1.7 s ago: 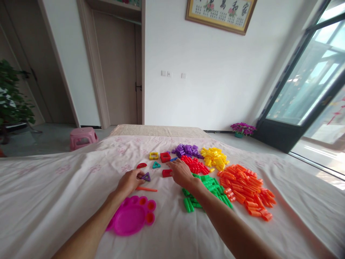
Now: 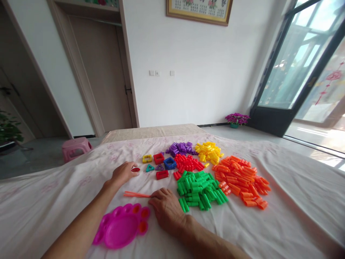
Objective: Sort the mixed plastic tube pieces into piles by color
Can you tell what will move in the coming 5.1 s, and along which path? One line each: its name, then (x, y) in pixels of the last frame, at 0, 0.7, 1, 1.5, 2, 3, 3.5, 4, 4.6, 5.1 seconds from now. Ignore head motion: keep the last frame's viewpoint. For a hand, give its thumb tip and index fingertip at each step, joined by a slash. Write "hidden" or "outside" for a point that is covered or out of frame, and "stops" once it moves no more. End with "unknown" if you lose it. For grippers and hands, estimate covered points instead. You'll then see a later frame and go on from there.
pink paw-shaped plastic tray: (122, 226) (122, 226) (122, 226) (122, 226) (121, 227) (152, 193) stops
thin orange plastic stick: (137, 195) (137, 195) (137, 195) (145, 180) (143, 177) stops
left hand: (138, 173)/(138, 167) (139, 169)/(140, 165) (134, 184)/(136, 179) (138, 182)/(140, 182) (123, 206)/(129, 193) (117, 200)/(120, 191) (109, 203)/(111, 192) (109, 202)/(111, 192) (109, 202)/(112, 193) (113, 199)/(118, 190)
right hand: (153, 207)/(149, 206) (155, 205)/(149, 203) (155, 204)/(149, 201) (156, 204)/(149, 202) (137, 246)/(135, 213) (145, 233)/(141, 234) (148, 229)/(141, 230) (149, 226)/(143, 226) (149, 228)/(145, 229) (148, 228)/(143, 227)

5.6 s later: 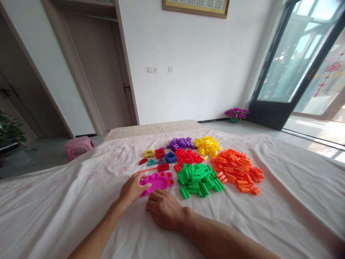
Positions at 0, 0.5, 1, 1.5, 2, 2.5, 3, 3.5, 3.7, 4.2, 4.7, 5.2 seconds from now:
pink paw-shaped plastic tray: (157, 183) (141, 184) (115, 176) (105, 180) stops
thin orange plastic stick: (148, 170) (148, 170) (148, 170) (147, 169) (138, 168) (129, 168) (129, 168) (129, 168) (129, 168) (129, 168) (129, 168) hidden
blue plastic mold: (170, 158) (170, 158) (170, 158) (170, 158) (170, 158) (170, 158) (172, 159) (163, 161) (151, 163) (135, 163) stops
red rectangular mold: (163, 168) (163, 168) (163, 168) (163, 168) (163, 168) (163, 168) (157, 170) (151, 173) (138, 178) (133, 179) (133, 179) hidden
red square mold: (160, 153) (160, 153) (160, 153) (160, 153) (160, 153) (160, 153) (158, 151) (150, 152) (143, 153) (137, 154) stops
yellow plastic mold: (149, 153) (149, 153) (149, 153) (149, 153) (149, 153) (149, 153) (149, 153) (143, 154) (141, 153) (139, 150) stops
pile of green tube pieces: (199, 180) (199, 180) (199, 180) (199, 180) (199, 180) (199, 180) (199, 180) (199, 180) (199, 180) (186, 187) (171, 183) (154, 178)
left hand: (148, 184)/(146, 178) (132, 183)/(132, 177) (108, 177)/(102, 175) (139, 176)/(142, 170) (130, 173)/(131, 174) (155, 170)/(155, 159) (170, 163)/(173, 156) (159, 166)/(163, 161) (148, 167)/(152, 164) (185, 214)/(189, 188) (178, 195)/(180, 186) (135, 183)/(139, 174)
right hand: (152, 211)/(148, 212) (153, 212)/(147, 213) (155, 205)/(147, 205) (199, 152)/(198, 153) (201, 158)/(203, 164) (200, 159)/(201, 165) (200, 160)/(198, 161) (201, 160)/(201, 164) (199, 161)/(199, 166) (187, 159)/(188, 166) (180, 169)/(179, 171) (180, 158)/(177, 156)

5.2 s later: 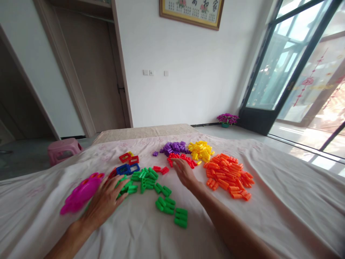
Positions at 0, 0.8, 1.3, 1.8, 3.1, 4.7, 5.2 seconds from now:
pink paw-shaped plastic tray: (82, 193) (96, 184) (93, 187) (82, 186) (229, 154) (215, 144) (193, 144)
pile of green tube pieces: (146, 186) (116, 204) stops
pile of red tube pieces: (180, 160) (160, 173) (150, 174) (137, 194) (134, 188) (123, 198) (123, 198)
pile of orange tube pieces: (228, 175) (228, 175) (228, 175) (228, 175) (224, 176) (148, 182) (148, 182)
pile of yellow tube pieces: (201, 151) (201, 151) (201, 151) (201, 151) (201, 151) (201, 151) (187, 157)
left hand: (125, 191)/(129, 181) (93, 186)/(96, 180) (96, 186)/(95, 179) (91, 175)/(85, 164) (156, 203)/(166, 200) unknown
right hand: (174, 164)/(170, 161) (177, 159)/(174, 157) (152, 174)/(149, 169) (131, 176)/(126, 163) (235, 160)/(235, 162) (219, 147)/(217, 148) (197, 148)/(197, 150)

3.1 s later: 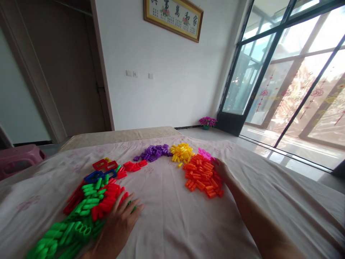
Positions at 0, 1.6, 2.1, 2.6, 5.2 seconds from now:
pink paw-shaped plastic tray: (205, 155) (194, 146) (174, 146) (136, 162) (128, 149)
pile of red tube pieces: (109, 199) (95, 213) (95, 213) hidden hidden
pile of orange tube pieces: (202, 175) (127, 190) (127, 190) (124, 197) (114, 209)
pile of yellow tube pieces: (182, 153) (182, 153) (169, 159) (142, 183) (146, 186)
pile of purple tube pieces: (154, 153) (154, 153) (154, 153) (154, 153) (138, 161)
right hand: (211, 160)/(211, 162) (198, 149)/(197, 150) (178, 151)/(178, 152) (144, 168)/(145, 172) (138, 150)/(137, 151)

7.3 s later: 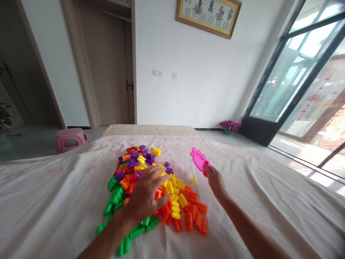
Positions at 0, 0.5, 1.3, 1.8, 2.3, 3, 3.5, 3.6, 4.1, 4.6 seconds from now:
pink paw-shaped plastic tray: (199, 160) (181, 168) (163, 144) (154, 148) (169, 150) (158, 152) (172, 152) (175, 161) (165, 155) (169, 159)
pile of green tube pieces: (119, 212) (119, 212) (119, 212) (119, 212) (119, 212) (134, 230) (126, 188) (126, 196) (121, 194) (127, 201)
pile of orange tube pieces: (172, 205) (151, 196) (151, 201) (151, 201) (151, 201) (159, 206) (168, 207) (168, 207) (171, 202) (154, 187)
pile of yellow tube pieces: (168, 186) (160, 172) (156, 171) (154, 170) (151, 175) (145, 167) (148, 170) (148, 170) (147, 162) (141, 165)
pile of purple tube pieces: (143, 160) (143, 160) (143, 160) (138, 150) (147, 149) stops
left hand: (166, 195)/(168, 178) (183, 215)/(187, 199) (117, 167)/(123, 163) (116, 167)/(120, 164) (119, 170)/(119, 162) (135, 179)/(127, 168) (152, 216)/(150, 188) (149, 229)/(158, 210) (156, 193)/(163, 177) (183, 213)/(183, 206)
right hand: (205, 166)/(204, 173) (185, 176)/(185, 182) (169, 151)/(167, 154) (162, 155)/(161, 158) (176, 158)/(173, 160) (162, 163)/(160, 166) (179, 161)/(175, 162) (182, 167)/(179, 167) (172, 163)/(169, 160) (176, 166)/(173, 165)

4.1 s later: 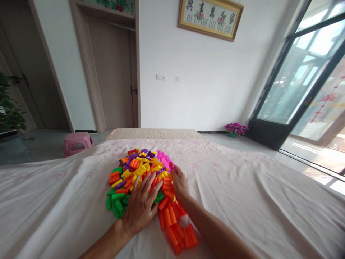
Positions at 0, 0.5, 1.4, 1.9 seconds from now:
pile of green tube pieces: (119, 202) (123, 210) stops
pile of orange tube pieces: (170, 212) (153, 195) (156, 193) (156, 193)
pile of yellow tube pieces: (144, 168) (132, 172) stops
left hand: (155, 200)/(163, 184) (184, 224)/(184, 216) (158, 162)/(156, 154) unknown
right hand: (172, 169)/(170, 165) (177, 172)/(174, 171) (175, 173)/(171, 170) (164, 192)/(168, 169)

